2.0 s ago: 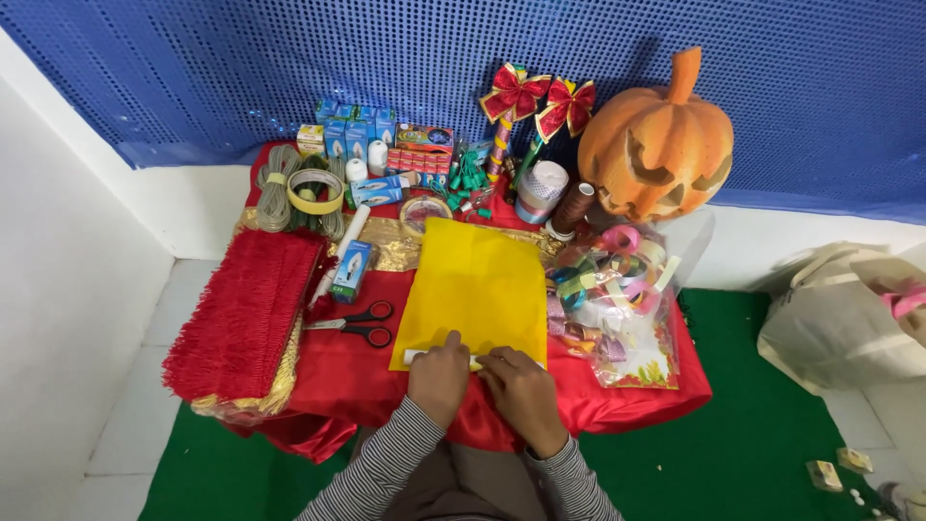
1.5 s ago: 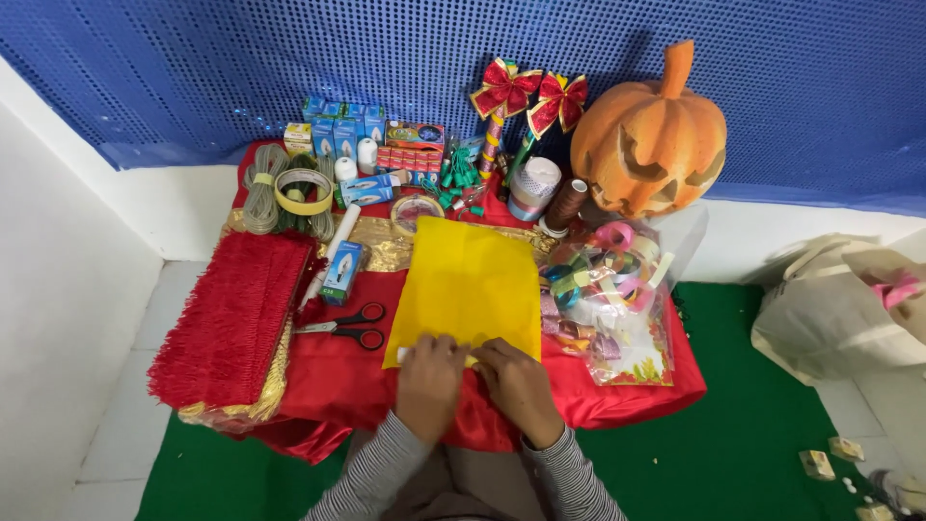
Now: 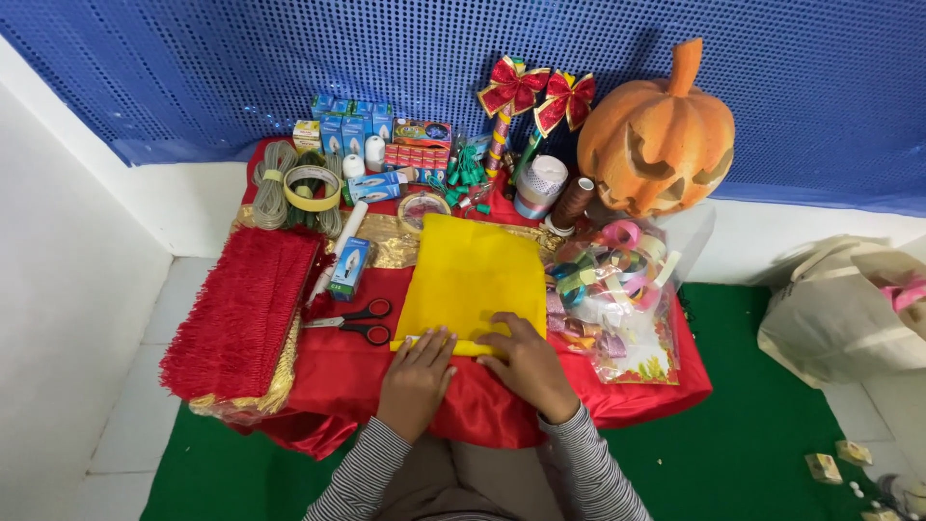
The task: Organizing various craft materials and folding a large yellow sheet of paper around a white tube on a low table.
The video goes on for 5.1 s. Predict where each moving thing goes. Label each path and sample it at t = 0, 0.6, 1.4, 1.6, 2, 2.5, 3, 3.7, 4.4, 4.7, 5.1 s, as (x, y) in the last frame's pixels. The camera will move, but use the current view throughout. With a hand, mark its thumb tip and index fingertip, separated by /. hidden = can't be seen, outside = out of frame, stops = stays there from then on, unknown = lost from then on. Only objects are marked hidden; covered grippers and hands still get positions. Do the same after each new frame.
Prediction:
yellow sheet of paper: (475, 287) (473, 286) (476, 286) (476, 287) (474, 284) (476, 285) (477, 285) (477, 284) (477, 282) (474, 292) (475, 309)
left hand: (452, 369)/(450, 334) (448, 368)/(448, 336) (449, 365)/(448, 334) (445, 361)/(447, 330) (436, 345)/(442, 325) (428, 339)/(435, 328) (424, 336)/(422, 325) (417, 331)/(415, 325) (414, 325)/(410, 324) (410, 337)/(406, 336) (407, 360)/(404, 352)
right hand: (484, 362)/(479, 342) (474, 364)/(476, 333) (510, 362)/(509, 345) (512, 360)/(512, 340) (513, 356)/(510, 344) (517, 348)/(512, 342) (526, 344)/(518, 337) (528, 342)/(520, 337) (518, 355)/(518, 337) (515, 365)/(516, 349) (523, 381)/(522, 358)

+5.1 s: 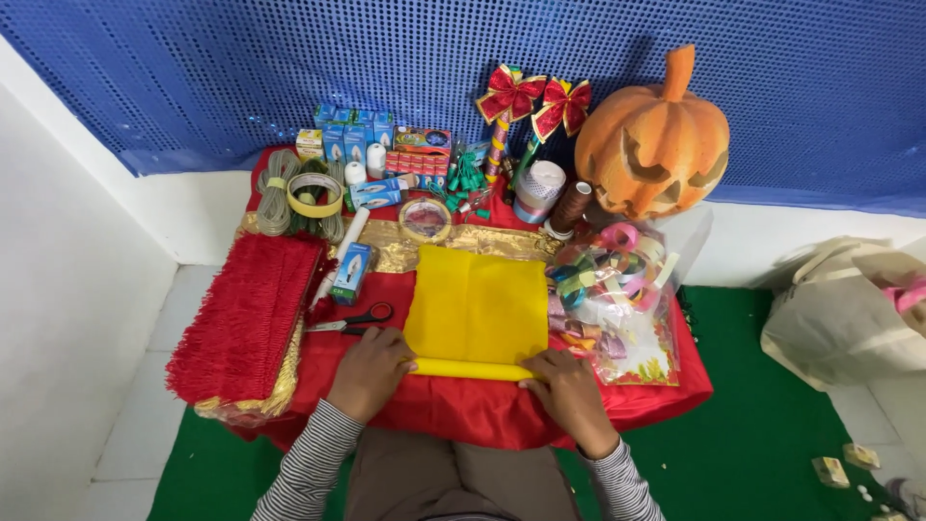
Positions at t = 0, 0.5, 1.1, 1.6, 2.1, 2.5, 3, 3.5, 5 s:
left hand: (409, 364)/(406, 356) (409, 357)/(405, 340) (417, 359)/(423, 335) (489, 375)/(484, 358) (490, 377)/(483, 365) (485, 377)/(482, 361) (485, 372)/(487, 359) (485, 368)/(486, 348) (506, 322)/(495, 288)
right hand: (524, 384)/(523, 360) (526, 378)/(524, 360) (526, 380)/(523, 360) (527, 380)/(526, 362) (489, 340)/(475, 322) (488, 344)/(478, 316) (495, 350)/(490, 315) (510, 381)/(511, 371) (539, 346)/(537, 328)

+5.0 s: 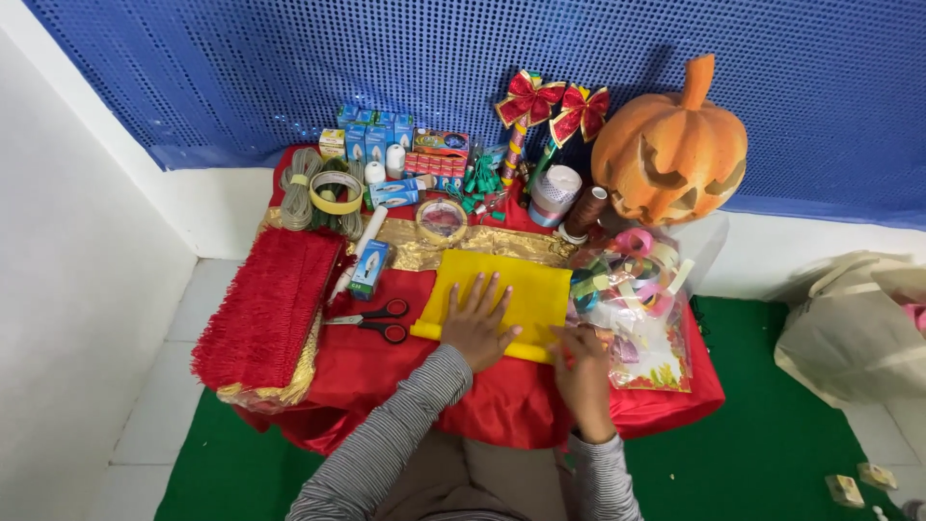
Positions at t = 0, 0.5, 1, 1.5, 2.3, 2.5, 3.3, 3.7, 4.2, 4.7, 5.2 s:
yellow sheet of paper: (493, 305) (494, 305) (497, 299) (497, 295) (500, 292) (500, 290) (494, 343) (491, 345) (492, 342) (493, 337) (491, 330)
left hand: (519, 323)/(508, 289) (507, 315)/(507, 285) (506, 314)/(512, 279) (515, 304)/(519, 262) (525, 291)/(514, 250) (522, 287)/(513, 251) (504, 334)/(503, 296) (526, 412)/(521, 360) (521, 429)/(479, 372) (530, 427)/(479, 351) (532, 414)/(480, 328)
right hand: (552, 348)/(549, 330) (601, 350)/(594, 333) (510, 352)/(510, 346) (514, 346)/(514, 333) (518, 338)/(511, 320) (516, 335)/(512, 318) (522, 385)/(514, 370) (532, 377)/(526, 366) (526, 378)/(517, 363) (493, 324)/(501, 294) (472, 294)/(484, 267)

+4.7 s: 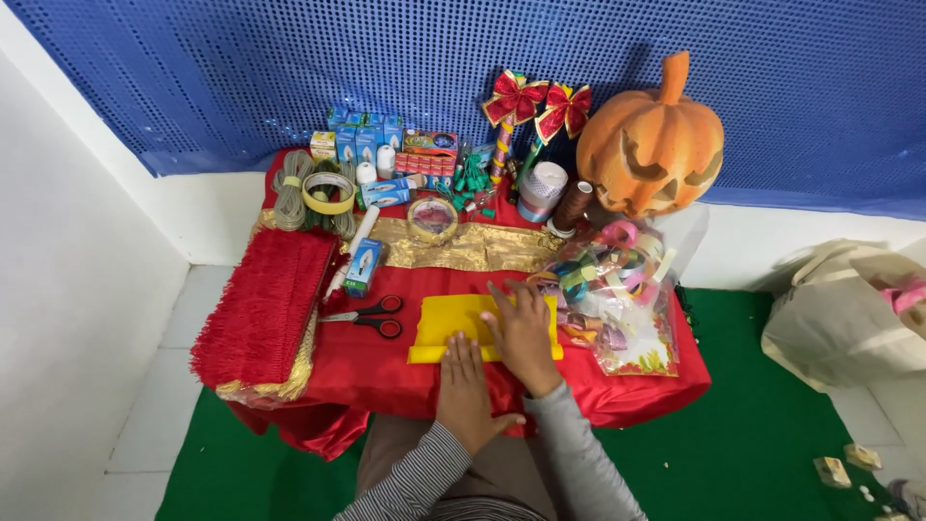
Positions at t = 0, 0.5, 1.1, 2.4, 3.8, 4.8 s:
yellow sheet of paper: (485, 329) (482, 322) (481, 317) (477, 303) stops
left hand: (523, 416)/(471, 342) (524, 402)/(472, 321) (514, 349)/(470, 299) (501, 289)/(480, 272) (495, 290)/(475, 288) (498, 288)/(477, 288)
right hand: (485, 315)/(492, 286) (464, 286)/(474, 261) (475, 272)/(470, 264) (470, 233)/(472, 240) (512, 222)/(493, 231) (494, 304)/(496, 300)

